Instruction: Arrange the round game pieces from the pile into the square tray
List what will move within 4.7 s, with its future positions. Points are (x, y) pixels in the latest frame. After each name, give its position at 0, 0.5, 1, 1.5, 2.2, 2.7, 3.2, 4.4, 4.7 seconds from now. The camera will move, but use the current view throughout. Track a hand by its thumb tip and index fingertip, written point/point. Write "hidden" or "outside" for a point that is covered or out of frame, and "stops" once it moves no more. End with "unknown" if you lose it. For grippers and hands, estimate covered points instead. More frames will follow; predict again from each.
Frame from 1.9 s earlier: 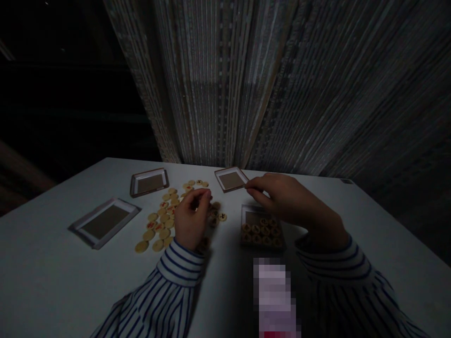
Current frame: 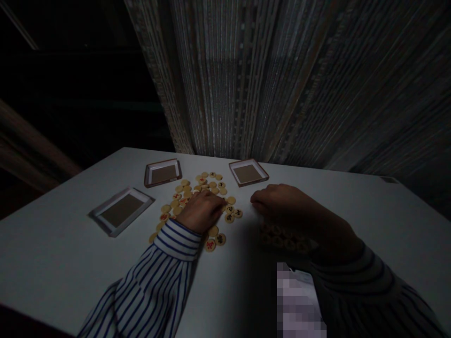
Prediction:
round wooden game piece with black character: (230, 209) (230, 209) (230, 209) (231, 210) (231, 209) (231, 209) (231, 209) (238, 203) (244, 202)
left hand: (220, 210)/(228, 205) (221, 210)/(227, 205) (220, 215)/(226, 209) (225, 211)/(230, 209) (228, 212)/(234, 210) (232, 211)/(233, 210) (231, 210)/(233, 207) (238, 209)/(240, 196) (244, 208)/(245, 196)
right hand: (258, 204)/(259, 208) (257, 204)/(260, 209) (256, 206)/(259, 209) (256, 206)/(257, 210) (256, 206)/(258, 210) (255, 206)/(256, 209) (257, 207)/(257, 210) (265, 201)/(263, 203) (271, 197)/(268, 200)

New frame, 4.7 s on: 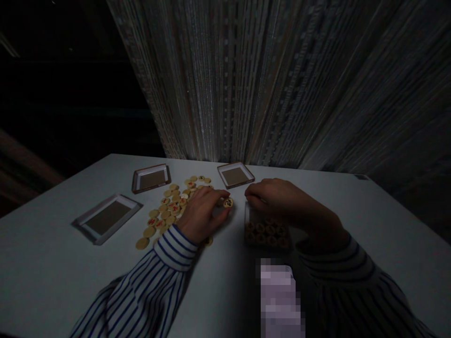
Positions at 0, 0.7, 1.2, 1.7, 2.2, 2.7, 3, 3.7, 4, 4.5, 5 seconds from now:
round wooden game piece with black character: (228, 203) (245, 204) (246, 206) (245, 207) (248, 206) (248, 206) (247, 207) (242, 203) (243, 203) (245, 203) (257, 200)
left hand: (227, 208)/(229, 197) (245, 209)/(243, 195) (246, 213)/(241, 200) (249, 212)/(243, 204) (248, 210)/(244, 204) (248, 211)/(244, 204) (249, 212)/(245, 204) (240, 205)/(238, 198) (240, 205)/(239, 200) (242, 207)/(239, 202) (243, 207)/(241, 203)
right hand: (251, 197)/(250, 200) (258, 196)/(251, 198) (251, 203)/(245, 206) (251, 204)/(244, 207) (251, 202)/(245, 206) (251, 202)/(244, 208) (251, 203)/(244, 208) (249, 205)/(241, 204) (249, 205)/(241, 203) (247, 209)/(241, 201) (259, 206)/(254, 197)

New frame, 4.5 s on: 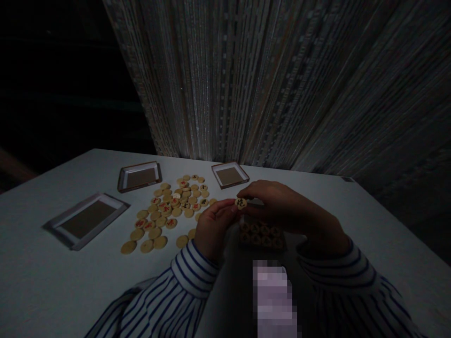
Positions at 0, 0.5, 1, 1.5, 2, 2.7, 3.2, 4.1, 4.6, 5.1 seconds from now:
round wooden game piece with black character: (241, 203) (253, 200) (257, 202) (256, 208) (254, 214) (253, 216) stops
left hand: (238, 207)/(235, 202) (240, 207)/(237, 203) (240, 212)/(240, 211) (240, 215)/(240, 211) (239, 218)/(239, 212) (241, 220)/(242, 214) stops
right hand: (243, 209)/(237, 201) (256, 206)/(250, 197) (260, 209)/(255, 202) (258, 213)/(256, 209) (258, 216)/(255, 215) (258, 219)/(254, 218) (261, 217)/(253, 218) (262, 217)/(252, 219) (264, 214)/(257, 216) (267, 215)/(260, 218)

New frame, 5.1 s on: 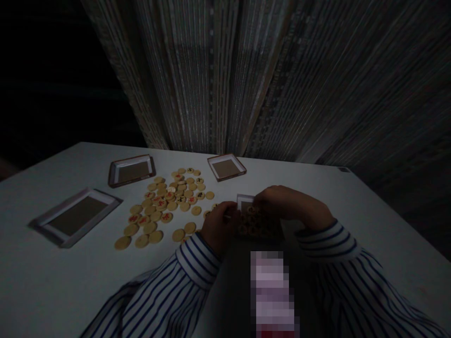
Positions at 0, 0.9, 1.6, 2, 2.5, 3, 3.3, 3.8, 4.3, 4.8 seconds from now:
left hand: (238, 212)/(239, 208) (237, 212)/(238, 207) (231, 205)/(233, 204) (231, 201)/(232, 205) (220, 193)/(225, 195) (214, 192)/(220, 185) (212, 188)/(218, 181) (198, 174)/(204, 181) (200, 232)/(203, 218) (197, 245)/(202, 228)
right hand: (264, 207)/(257, 209) (261, 210)/(251, 211) (257, 193)/(254, 195) (256, 189)/(254, 192) (263, 177)/(257, 179) (248, 173)/(241, 174) (247, 176)/(241, 177) (246, 179)/(240, 180) (238, 189)/(236, 189) (229, 206)/(225, 201)

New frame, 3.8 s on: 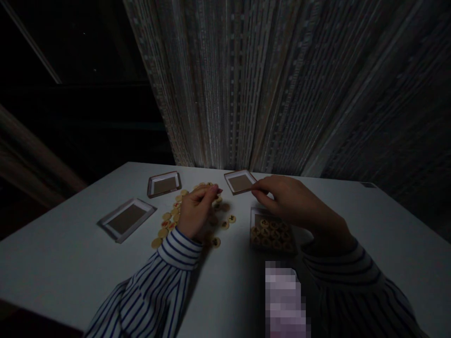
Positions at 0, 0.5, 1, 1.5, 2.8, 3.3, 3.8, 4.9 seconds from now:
round wooden game piece with black character: (216, 242) (216, 242) (213, 242) (214, 242) (222, 223) (237, 207) (253, 212) (252, 212)
left hand: (218, 189)/(222, 194) (218, 237)/(220, 226) (215, 250)/(219, 236) (214, 248)/(218, 237) (223, 227)/(224, 221) (239, 212)/(239, 203) (254, 218)/(251, 212) (253, 215)/(252, 213)
right hand: (255, 193)/(251, 194) (249, 202)/(248, 202) (242, 217)/(239, 213) (241, 219)/(239, 214) (252, 208)/(250, 206) (258, 200)/(257, 203) (260, 209)/(259, 211) (259, 210)/(252, 213)

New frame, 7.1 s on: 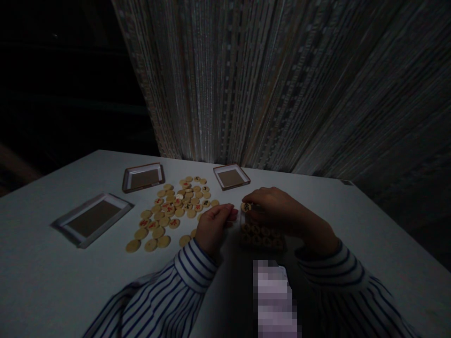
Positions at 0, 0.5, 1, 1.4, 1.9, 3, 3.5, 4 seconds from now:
round wooden game piece with black character: (246, 207) (247, 210) (246, 215) (247, 217) stops
left hand: (234, 205)/(234, 209) (235, 207)/(236, 210) (232, 206)/(235, 210) (232, 206)/(235, 210) (232, 206)/(235, 211) (232, 207)/(235, 211) (231, 205)/(234, 210) (220, 196)/(222, 200)
right hand: (249, 213)/(242, 205) (249, 214)/(245, 210) (250, 215)/(245, 215) (251, 217)/(246, 217) (253, 218)/(246, 217) (253, 217)/(248, 218) (253, 211)/(249, 214) (254, 206)/(254, 211)

